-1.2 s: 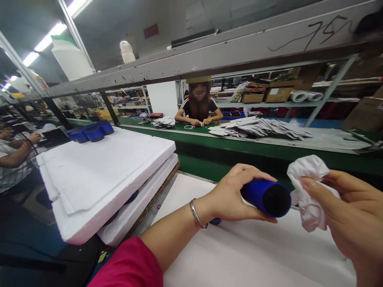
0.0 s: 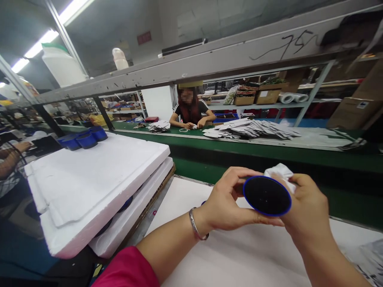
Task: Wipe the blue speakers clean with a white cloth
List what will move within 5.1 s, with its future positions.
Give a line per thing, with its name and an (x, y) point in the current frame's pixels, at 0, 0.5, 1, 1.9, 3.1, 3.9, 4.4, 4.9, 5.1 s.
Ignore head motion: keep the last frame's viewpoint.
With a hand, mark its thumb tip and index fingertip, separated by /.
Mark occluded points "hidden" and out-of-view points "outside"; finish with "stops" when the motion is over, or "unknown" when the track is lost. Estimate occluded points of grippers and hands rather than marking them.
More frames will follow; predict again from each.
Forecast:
blue oval speaker: (267, 196) (250, 185) (253, 184) (242, 180) (231, 166) (227, 158) (219, 158) (207, 158) (200, 158)
blue oval speaker: (213, 221) (213, 221) (213, 221) (213, 221) (213, 221) (213, 221) (213, 221) (263, 191) (262, 195)
white cloth: (280, 175) (283, 188) (293, 188) (294, 182) hidden (289, 184) (293, 182) (303, 183) (289, 186)
left hand: (292, 241)/(258, 174) (263, 191)/(253, 170) (251, 180)/(253, 171) (225, 160)/(250, 175) (216, 156)/(225, 165) (230, 154)/(224, 150) (223, 186)/(215, 170) (265, 208)/(255, 180) (267, 216)/(261, 181)
right hand: (270, 174)/(281, 182) (278, 179)/(284, 181) (283, 173)/(289, 182) (289, 169)/(290, 176) unknown

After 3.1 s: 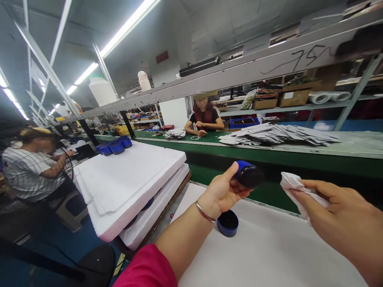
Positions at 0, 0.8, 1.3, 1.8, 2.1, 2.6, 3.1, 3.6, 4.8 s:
blue oval speaker: (248, 175) (245, 166) (232, 165) (213, 163) (200, 162) stops
blue oval speaker: (227, 223) (227, 223) (227, 223) (281, 200) (279, 202) (285, 218) (272, 207) (270, 205) (262, 198)
white cloth: hidden (320, 197) (324, 195) (335, 196) (317, 198) (302, 198) (319, 223) (301, 209) hidden
left hand: (232, 164)/(242, 173) (247, 163)/(241, 159) (241, 196)/(232, 179) (288, 220)/(275, 189) (289, 228)/(282, 191) (312, 248)/(282, 206) (296, 236)/(277, 195) (295, 237)/(272, 194) (290, 231)/(272, 190)

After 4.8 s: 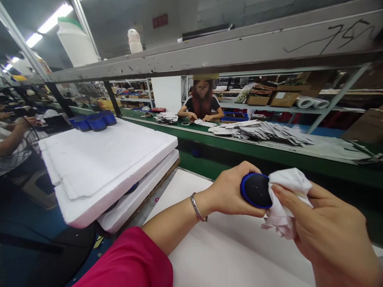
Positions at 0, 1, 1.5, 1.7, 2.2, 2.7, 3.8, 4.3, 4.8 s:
blue oval speaker: (257, 191) (255, 190) (266, 202) (271, 207) (262, 198) (261, 200) (252, 204) (252, 204) (263, 196)
white cloth: hidden (287, 205) (279, 205) (276, 206) (270, 207) (272, 204) (264, 214) (264, 214) hidden
left hand: (271, 220)/(261, 182) (272, 222)/(258, 183) (282, 248)/(275, 192) (293, 257)/(283, 191) (311, 231)/(275, 188) (306, 217)/(273, 190) (292, 214)/(268, 195) (292, 211)/(266, 194) (288, 234)/(276, 182)

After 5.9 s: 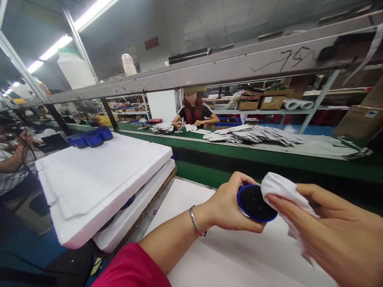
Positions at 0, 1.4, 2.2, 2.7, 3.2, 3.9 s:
blue oval speaker: (257, 203) (250, 184) (256, 191) (252, 190) (262, 194) (250, 180)
white cloth: (287, 203) (286, 200) (280, 200) (273, 201) (274, 193) (251, 195)
left hand: (267, 232)/(252, 186) (268, 212)/(253, 176) (261, 194)/(253, 176) (251, 183)/(250, 174) (248, 172)/(260, 178) (237, 165)/(250, 182)
right hand: (267, 188)/(278, 192) (279, 185)/(290, 182) (270, 178)/(271, 181) (265, 176)/(266, 182) (264, 176)/(265, 181) (254, 187)/(249, 191)

